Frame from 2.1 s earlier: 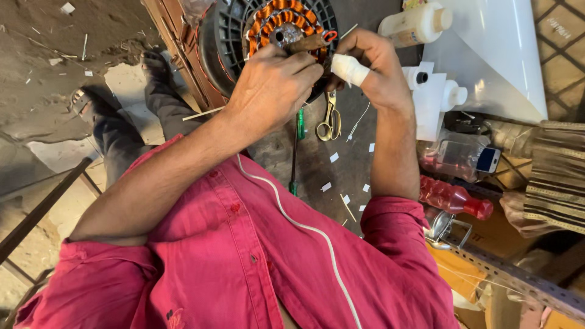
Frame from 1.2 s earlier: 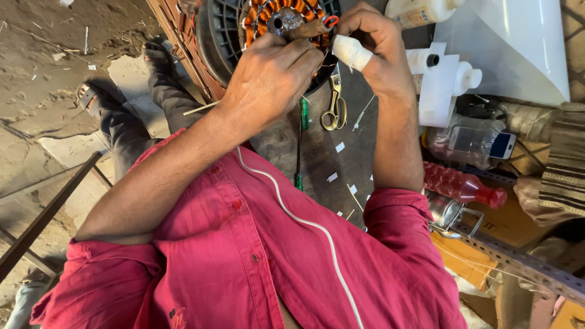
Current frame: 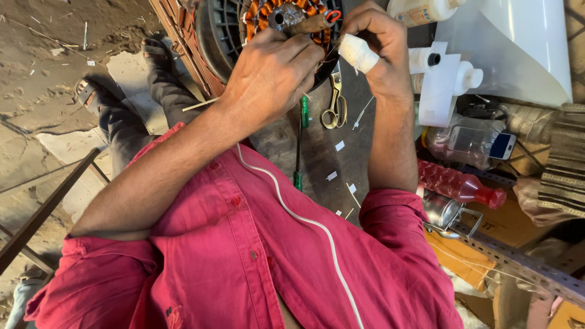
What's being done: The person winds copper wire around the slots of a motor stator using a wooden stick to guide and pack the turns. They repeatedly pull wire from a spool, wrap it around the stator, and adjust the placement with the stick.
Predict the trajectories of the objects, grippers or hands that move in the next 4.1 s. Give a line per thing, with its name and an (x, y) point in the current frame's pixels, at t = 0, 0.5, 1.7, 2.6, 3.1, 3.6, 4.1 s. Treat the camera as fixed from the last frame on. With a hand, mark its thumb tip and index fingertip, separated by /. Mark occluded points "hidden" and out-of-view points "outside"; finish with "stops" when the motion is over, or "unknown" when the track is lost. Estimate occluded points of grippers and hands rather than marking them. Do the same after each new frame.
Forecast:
copper-wound motor stator: (286, 18) (288, 14) (290, 6) (290, 6) (289, 10) (281, 10) (284, 7)
left hand: (314, 72)/(319, 54) (312, 69)/(322, 50) (321, 61)/(320, 47) (318, 63)/(323, 46) (316, 64)/(320, 50) (313, 67)/(315, 54) (310, 65)/(316, 56)
right hand: (344, 48)/(346, 40) (341, 40)/(344, 35) (324, 69)/(334, 63) (355, 32)/(347, 37) (356, 52)/(365, 44) (319, 68)/(330, 56) (345, 60)/(337, 67)

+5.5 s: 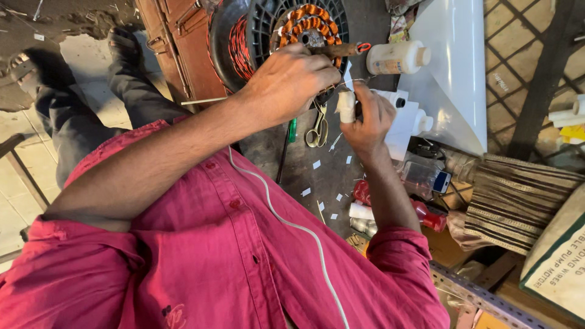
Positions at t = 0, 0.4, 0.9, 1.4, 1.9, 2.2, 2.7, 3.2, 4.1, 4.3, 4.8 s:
copper-wound motor stator: (309, 37) (311, 37) (312, 34) (313, 33) (313, 34) (313, 36) (318, 35) (321, 34) (324, 35) (324, 36) (347, 50)
thin copper wire lead: (344, 83) (338, 87) (346, 80) (346, 83) (346, 83) (348, 83) (350, 84) (356, 85) (347, 96) (345, 100) (376, 104)
left hand: (311, 87)/(331, 77) (321, 88)/(333, 79) (321, 86)/(337, 79) (327, 85)/(337, 77) (328, 87)/(336, 81) (328, 89)/(337, 80) (335, 84)/(347, 67) (330, 88)/(345, 79) (333, 90)/(346, 80) (333, 93)/(347, 81) (329, 115)/(358, 82)
right hand: (345, 93)/(356, 83) (345, 87)/(342, 83) (351, 89)/(346, 84) (348, 85)/(350, 84) (344, 97)/(342, 95) (348, 95)/(352, 89) (343, 91)/(352, 84) (357, 91)/(371, 79) (345, 111)/(343, 105) (347, 104)/(362, 96) (426, 86)/(413, 29)

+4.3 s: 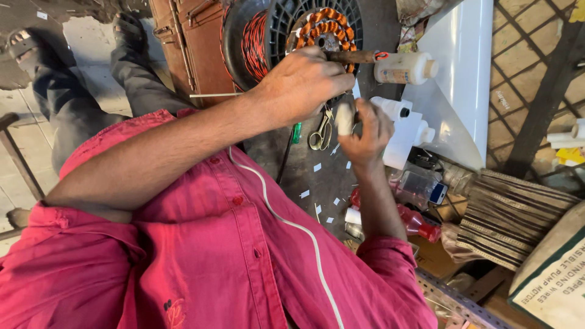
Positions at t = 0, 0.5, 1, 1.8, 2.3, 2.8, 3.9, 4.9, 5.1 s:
copper-wound motor stator: (324, 37) (345, 52) (365, 81) (385, 90) stops
black plastic wire spool: (288, 39) (288, 39) (298, 58) (326, 71) stops
thin copper wire lead: (340, 102) (370, 109) (370, 109) (372, 122) (378, 111) (347, 121) (369, 114) (374, 108) (377, 115)
left hand: (329, 94)/(344, 83) (324, 116)/(355, 85) (310, 107)/(352, 22) (340, 133)/(348, 111) (336, 122)/(349, 117) (326, 149)/(321, 157) (339, 118)/(331, 114) (342, 126)/(337, 108) (336, 100)/(346, 125)
right hand: (342, 107)/(358, 100) (421, 94)/(413, 37) (382, 106)/(375, 76) (353, 136)/(352, 99) (352, 130)/(354, 99) (362, 139)/(356, 97) (359, 140)/(357, 98) (362, 142)/(359, 98) (358, 135)/(356, 97)

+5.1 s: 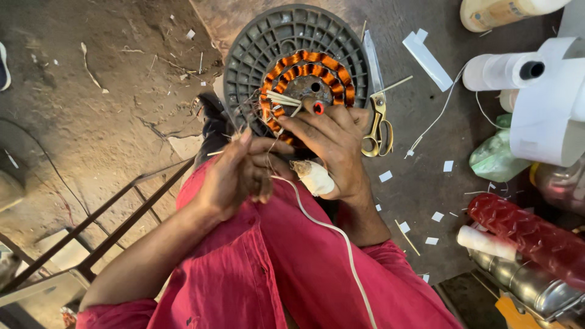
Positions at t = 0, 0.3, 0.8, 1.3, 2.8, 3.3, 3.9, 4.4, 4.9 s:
thin copper wire lead: (271, 146) (276, 141) (270, 134) (279, 140) (274, 144) (276, 140) (276, 143) (276, 142) (270, 147)
left hand: (246, 132)/(289, 151) (267, 140)/(284, 146) (269, 146)/(266, 141) (260, 131)/(283, 143) (262, 136)/(287, 143) (270, 142)/(279, 145) (266, 138)/(292, 147) (270, 145)/(275, 143) (256, 139)/(284, 146)
right hand: (284, 169)/(287, 115) (289, 171)/(284, 116) (288, 165)/(286, 114) (292, 164)/(286, 113) (287, 162)/(284, 114) (286, 166)/(283, 116) (285, 161)/(283, 116) (286, 161)/(281, 117) (288, 153)/(283, 115)

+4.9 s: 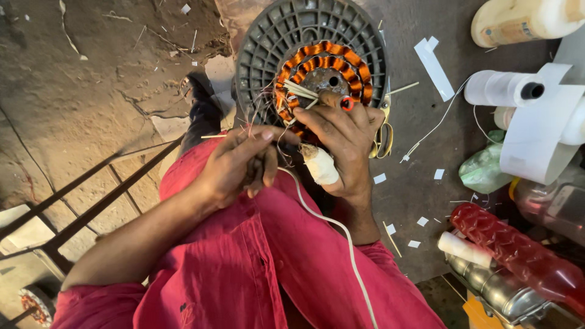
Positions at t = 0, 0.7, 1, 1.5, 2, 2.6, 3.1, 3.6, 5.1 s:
copper-wound motor stator: (324, 86) (324, 88) (323, 86) (316, 76) (306, 71) (316, 55) (322, 51) (334, 30) (329, 30)
thin copper wire lead: (280, 139) (272, 124) (269, 117) (297, 111) (288, 88) (297, 74) (295, 72) (283, 73) (297, 83)
left hand: (267, 129)/(294, 140) (279, 139)/(278, 127) (259, 123)/(282, 129) (288, 118)/(294, 119) (283, 110)/(280, 100) (291, 81)/(307, 88) (293, 81)/(306, 88) (282, 92)/(278, 78) (309, 121)/(306, 106)
right hand: (302, 148)/(300, 107) (299, 147)/(299, 108) (297, 150)/(299, 108) (299, 160)/(298, 96) (299, 139)/(294, 87) (313, 124)/(305, 64) (319, 122)/(315, 61) (337, 81)/(325, 44) (339, 78)/(322, 37)

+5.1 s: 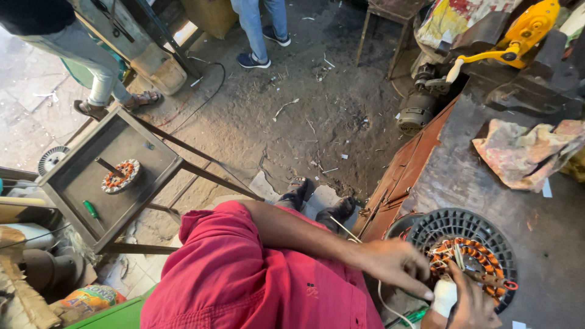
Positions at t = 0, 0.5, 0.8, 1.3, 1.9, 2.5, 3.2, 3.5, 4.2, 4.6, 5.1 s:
copper-wound motor stator: (463, 268) (467, 269) (478, 262) (480, 258) (479, 259) (471, 258) (472, 257) (473, 258) (470, 259) (473, 259) (476, 259)
thin copper wire lead: (434, 272) (439, 260) (456, 251) (455, 237) (456, 241) (450, 246) (451, 248) (448, 242) (447, 248) (452, 248) (443, 241)
left hand: (427, 300)/(419, 289) (423, 281)/(431, 266) (446, 266)/(444, 253) (448, 245)/(450, 237) (429, 240)/(452, 242) (448, 247)/(446, 252) (433, 254)/(441, 248) (438, 236)/(444, 245) (442, 252)/(439, 257) (430, 249)/(437, 244) (440, 237)/(443, 251)
right hand: (443, 298)/(456, 266) (443, 290)/(454, 265) (444, 275)/(462, 260) (460, 259)/(469, 252) (468, 276)/(465, 250) (436, 276)/(459, 247) (438, 273)/(458, 250) (439, 274)/(458, 250) (437, 273)/(456, 248) (434, 274)/(457, 248) (448, 273)/(458, 253)

